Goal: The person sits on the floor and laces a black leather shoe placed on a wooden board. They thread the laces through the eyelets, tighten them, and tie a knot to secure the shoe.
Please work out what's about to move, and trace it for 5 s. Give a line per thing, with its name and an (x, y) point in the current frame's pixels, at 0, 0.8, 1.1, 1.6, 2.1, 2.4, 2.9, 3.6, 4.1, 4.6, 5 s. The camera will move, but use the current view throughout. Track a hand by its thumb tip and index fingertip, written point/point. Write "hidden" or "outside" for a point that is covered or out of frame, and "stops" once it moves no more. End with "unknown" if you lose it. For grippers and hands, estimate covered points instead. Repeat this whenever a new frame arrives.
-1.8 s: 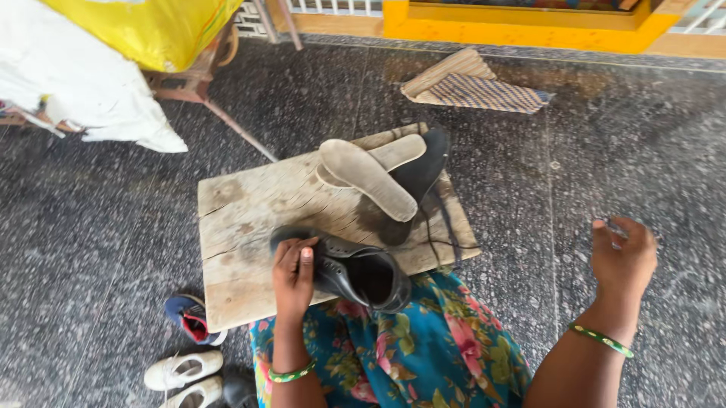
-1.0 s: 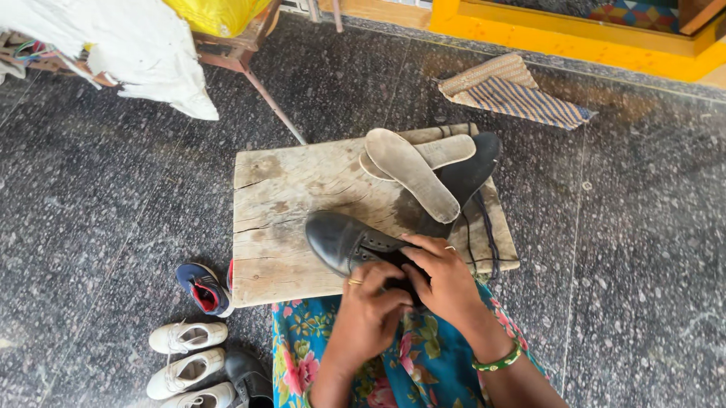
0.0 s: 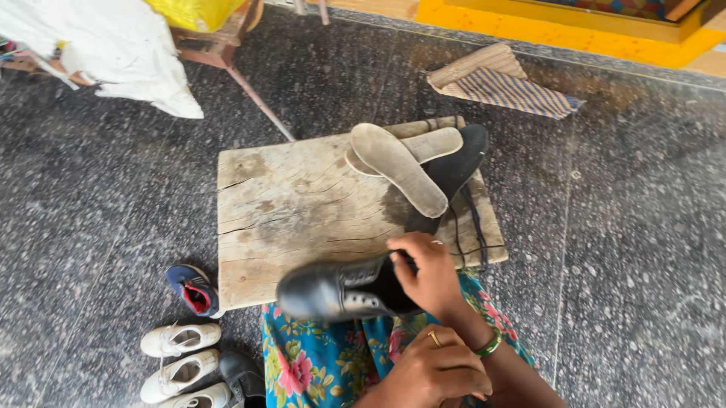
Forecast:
black leather shoe: (349, 290) (342, 256) (356, 240) (353, 234) stops
black shoelace: (357, 307) (376, 304) (365, 284) (389, 263) (406, 261) (356, 359) (389, 262) (413, 295) (411, 297) (399, 324) (364, 224)
left hand: (474, 397)/(484, 392) (455, 406)/(445, 405) (426, 389)/(424, 385) (334, 349)/(341, 341) (340, 390)/(340, 373) (349, 373)/(346, 356) (337, 353)/(337, 342) (344, 321)/(343, 308) (333, 370)/(335, 359) (331, 334)/(345, 322) (318, 229)/(322, 215)
right hand: (395, 257)/(393, 245) (386, 253)/(377, 238) (372, 242)/(377, 226) (414, 284)/(420, 281) (527, 311)/(531, 301) (459, 279)/(460, 258) (405, 275)/(405, 268) (462, 362)/(478, 353) outside/(544, 404) (424, 401)/(432, 398) (380, 229)/(375, 216)

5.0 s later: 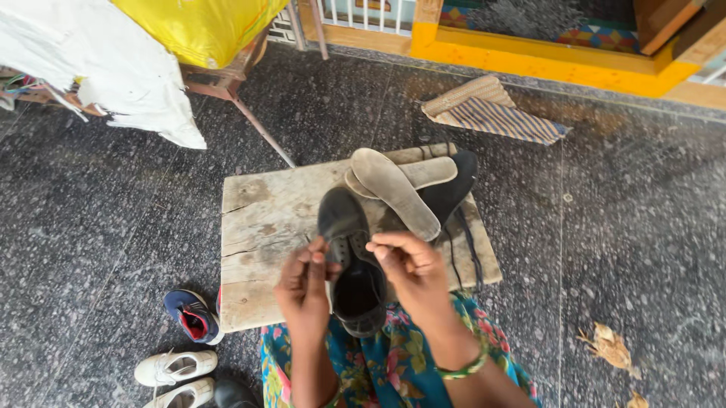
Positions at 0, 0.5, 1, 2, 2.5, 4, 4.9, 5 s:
black shoelace: (363, 246) (359, 249) (345, 250) (368, 228) (371, 229) (444, 242) (382, 281) (374, 289)
left hand: (318, 253)/(321, 238) (313, 264)/(313, 248) (347, 264)/(346, 255) (352, 250)/(350, 240) (354, 251)/(352, 241) (348, 257)/(338, 242) (328, 247)/(330, 242) (328, 248)/(330, 243)
right hand: (379, 251)/(374, 239) (368, 246)/(365, 241) (360, 242)/(360, 229) (365, 253)/(371, 246) (366, 255)/(372, 248) (503, 225)/(514, 212) (442, 324)/(410, 310) (420, 328)/(399, 321)

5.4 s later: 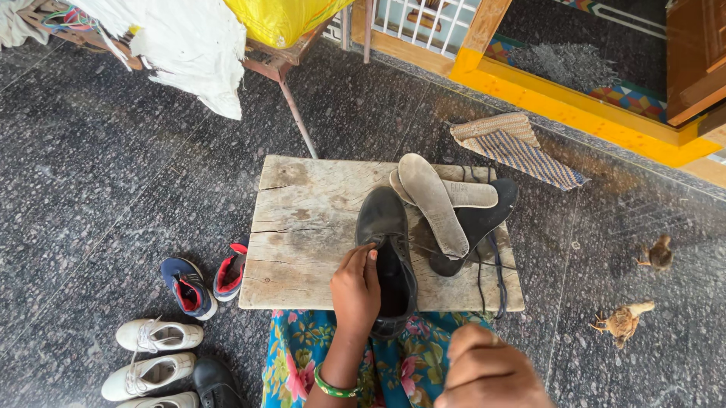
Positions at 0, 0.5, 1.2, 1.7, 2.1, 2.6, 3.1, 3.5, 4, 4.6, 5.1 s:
black leather shoe: (387, 256) (394, 254) (399, 256) (397, 258) (396, 261) (394, 264) (397, 268) (399, 266) (418, 260) (373, 261) (373, 262)
black shoelace: (422, 308) (392, 298) (392, 251) (393, 248) (392, 246) (380, 246) (348, 279) (342, 262) (449, 269) (480, 287) (412, 250)
left hand: (372, 251)/(373, 247) (376, 253)/(376, 248) (377, 248)/(378, 248) (376, 246)/(379, 247) (383, 246)/(387, 241) (367, 236)/(367, 235) (191, 355)/(215, 340) (288, 270)/(272, 251) (414, 288)/(405, 263) (354, 265)/(353, 253) (361, 268)/(358, 257)
right hand: outside/(444, 407) outside (399, 255)/(402, 249) (399, 254)/(401, 252) (400, 256)/(402, 252) (401, 262)/(409, 247) (427, 262)/(431, 248) (427, 268)/(431, 269) (466, 287)/(475, 296) (607, 335)/(608, 335) (486, 285)/(485, 269)

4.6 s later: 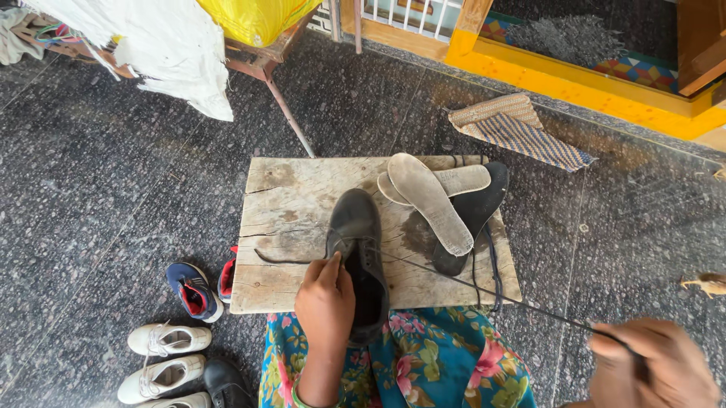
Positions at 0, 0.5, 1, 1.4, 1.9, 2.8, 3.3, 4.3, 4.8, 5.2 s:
black shoelace: (465, 283) (398, 247) (390, 236) (377, 239) (350, 250) (328, 251) (322, 257) (304, 273) (349, 261) (365, 260)
left hand: (339, 266)/(338, 254) (346, 269)/(342, 257) (346, 267)/(343, 255) (341, 258)/(340, 252) (339, 259)/(338, 252) (297, 254)/(306, 254) unknown
right hand: (601, 328)/(604, 327) (476, 279)/(475, 262) (398, 233)/(403, 227) (400, 243)/(398, 237) (356, 257)/(355, 250) (358, 266)/(368, 239) (359, 272)/(369, 232) (368, 268)/(380, 251) (372, 264)/(376, 251) (379, 260)/(381, 253)

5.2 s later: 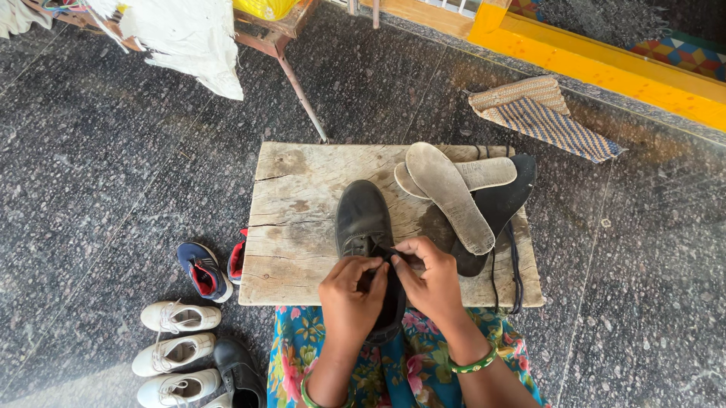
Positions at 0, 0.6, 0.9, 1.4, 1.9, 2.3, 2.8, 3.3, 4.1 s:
black shoelace: (381, 258) (382, 255) (382, 254) (383, 244) (413, 273) (373, 237) stops
left hand: (381, 268)/(376, 258) (377, 260)/(375, 257) (378, 260)/(376, 255) (372, 258)/(371, 249) (352, 253)/(352, 240) (372, 272)/(364, 249) (364, 264)/(355, 250) (349, 252)/(348, 250) (359, 248)/(361, 240)
right hand: (395, 257)/(398, 249) (395, 257)/(399, 249) (392, 259)/(395, 247) (407, 241)/(401, 238) (586, 253)/(588, 246) (387, 251)/(388, 242) (399, 253)/(401, 249) (392, 254)/(396, 248) (388, 249)/(383, 240)

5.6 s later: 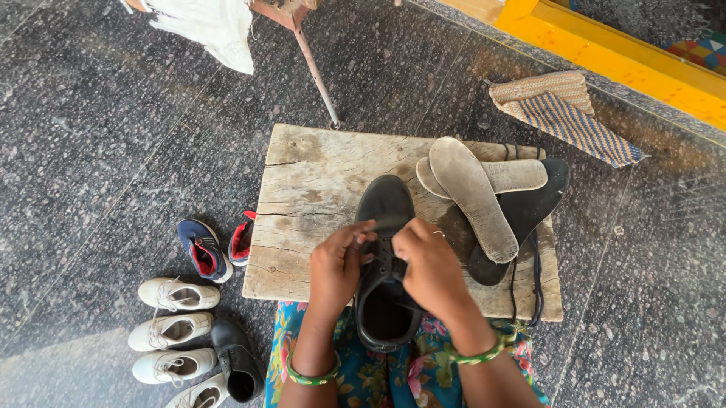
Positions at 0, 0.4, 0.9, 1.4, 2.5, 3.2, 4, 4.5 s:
black leather shoe: (385, 261) (387, 266) (379, 272) (380, 273) (384, 274) (384, 274) (382, 275) (386, 271)
black shoelace: (383, 238) (398, 253) (330, 274) (299, 241) (437, 263) (352, 269) (336, 288) (396, 256)
left hand: (363, 239)/(375, 224) (382, 257)/(384, 256) (243, 300)/(262, 317) (369, 290)/(355, 256) (368, 273)/(361, 248) (312, 267)/(313, 290) (306, 270)/(308, 257) (377, 268)/(391, 257)
right hand: (411, 257)/(403, 251) (409, 244)/(406, 246) (401, 246)/(400, 248) (397, 271)/(395, 266) (508, 263)/(527, 257) (400, 295)/(405, 253) (397, 299)/(404, 261) (396, 301)/(405, 258)

